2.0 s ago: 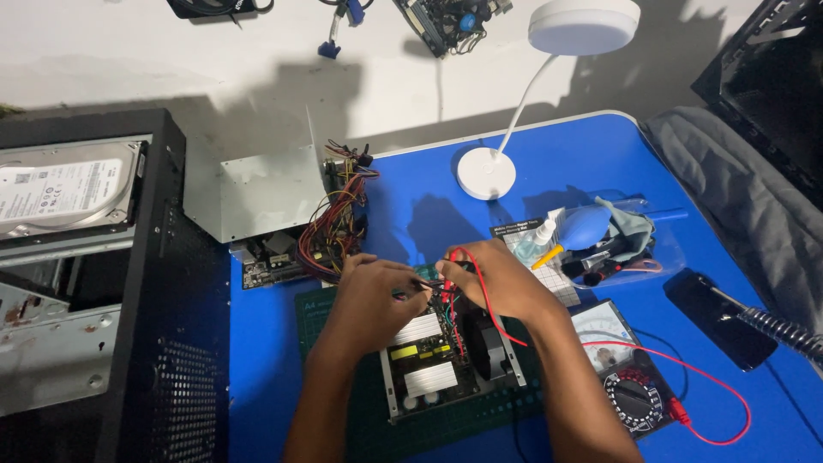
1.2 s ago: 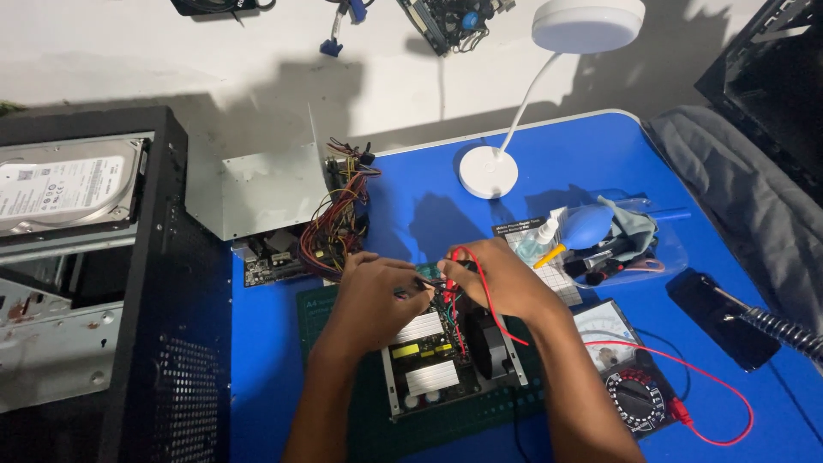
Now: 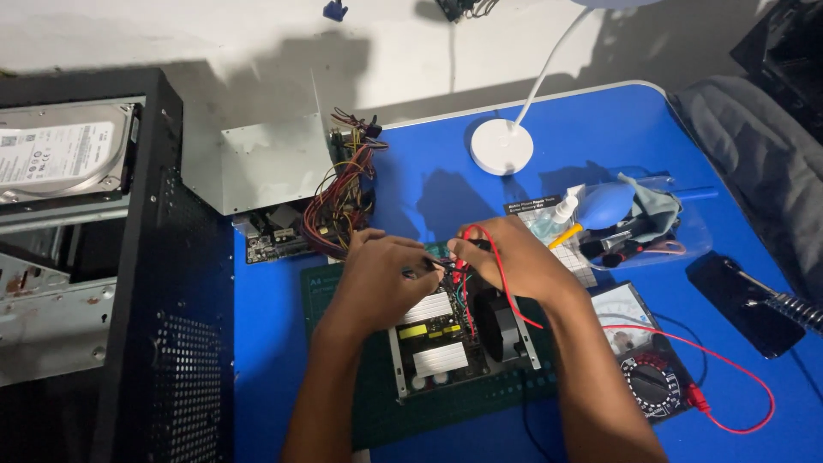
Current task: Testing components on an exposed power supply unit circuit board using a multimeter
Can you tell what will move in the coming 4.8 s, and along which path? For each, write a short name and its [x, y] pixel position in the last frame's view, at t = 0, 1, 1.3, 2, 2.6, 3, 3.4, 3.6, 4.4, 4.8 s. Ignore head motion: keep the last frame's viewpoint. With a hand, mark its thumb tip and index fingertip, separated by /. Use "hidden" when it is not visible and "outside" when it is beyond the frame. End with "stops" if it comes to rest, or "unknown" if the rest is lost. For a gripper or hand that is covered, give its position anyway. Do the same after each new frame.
right hand: [454, 241]/[477, 269] [450, 240]/[477, 270] [450, 242]/[476, 272] [454, 242]/[478, 270] [451, 251]/[459, 258] [452, 244]/[459, 252] [454, 247]/[459, 257] stops

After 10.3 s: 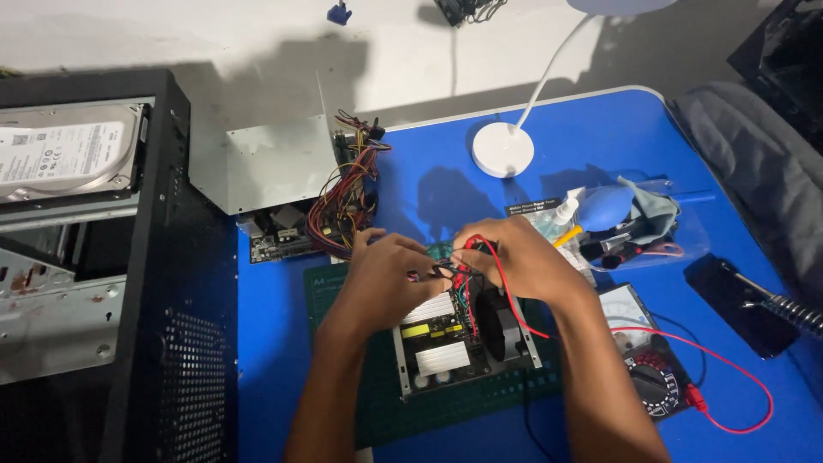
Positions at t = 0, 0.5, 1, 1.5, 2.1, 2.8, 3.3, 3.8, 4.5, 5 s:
red multimeter probe: [462, 270] [461, 270] [465, 258] [474, 248] [469, 254] [460, 268] [457, 273] [456, 275] [458, 271] [463, 271]
black multimeter probe: [437, 271] [438, 271] [432, 263] [441, 271] [437, 283] [420, 260] [421, 265] stops
left hand: [428, 290]/[434, 286] [436, 285]/[435, 283] [438, 275]/[431, 275] [453, 285]/[438, 288] [449, 301]/[446, 286] [433, 270]/[435, 265] [429, 278]/[431, 271] [430, 278]/[434, 273] [432, 276]/[434, 272] [441, 278]/[437, 276]
right hand: [452, 252]/[454, 262] [451, 251]/[456, 262] [461, 245]/[465, 249] [468, 225]/[469, 243] [466, 236]/[467, 251] [456, 236]/[467, 264] [455, 245]/[461, 272] [454, 246]/[460, 273] [455, 236]/[460, 266] [459, 238]/[465, 268]

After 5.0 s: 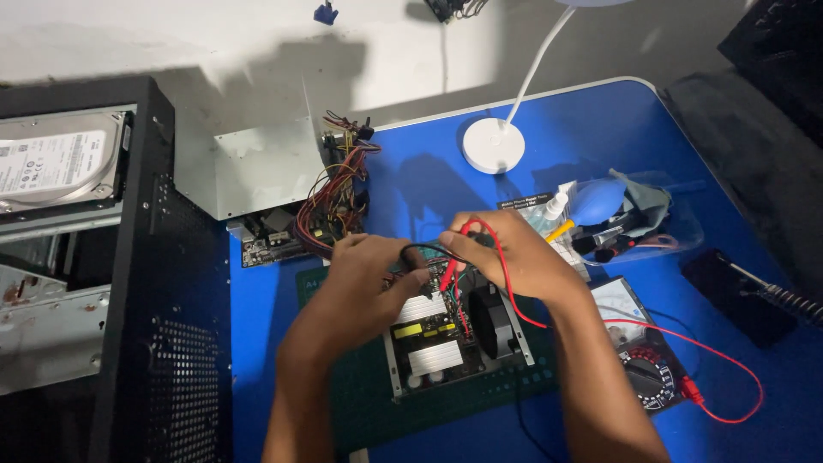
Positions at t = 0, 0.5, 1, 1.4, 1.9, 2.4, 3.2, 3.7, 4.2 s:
black multimeter probe: [414, 262] [407, 261] [404, 260] [402, 262] [388, 258] stops
left hand: [429, 277]/[425, 276] [417, 277]/[419, 275] [414, 276]/[417, 271] [413, 276]/[416, 273] [407, 269]/[404, 275] stops

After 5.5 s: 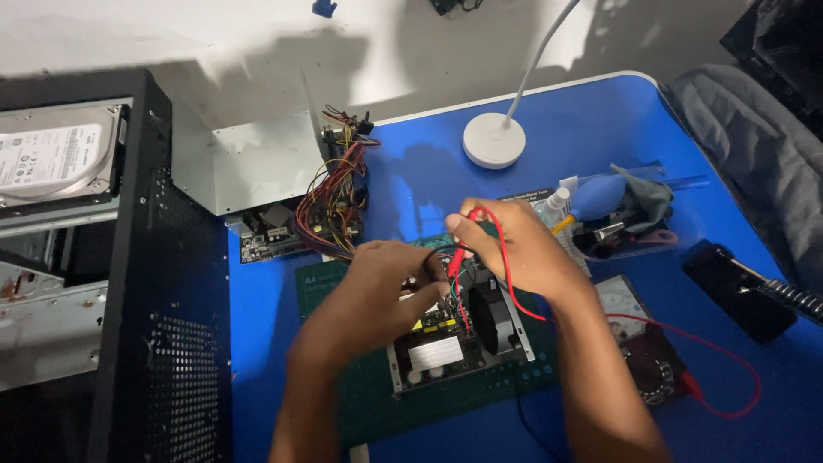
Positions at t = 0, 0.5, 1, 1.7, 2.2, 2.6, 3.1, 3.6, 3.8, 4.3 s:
red multimeter probe: [458, 257] [456, 258] [458, 277] [454, 291] [452, 308] stops
black multimeter probe: [433, 271] [435, 283] [432, 288] [419, 295] [422, 305] [422, 299] stops
left hand: [443, 292]/[440, 292] [448, 300]/[440, 299] [442, 308]/[441, 300] [430, 304]/[429, 298] [429, 314]/[428, 305] [434, 311]/[428, 303] [435, 311]/[430, 300] stops
right hand: [453, 220]/[467, 250] [448, 221]/[469, 254] [444, 237]/[467, 268] [436, 251]/[450, 281] [431, 283]/[433, 296] [435, 283]/[437, 292] [436, 277]/[447, 296] [439, 276]/[449, 293] stops

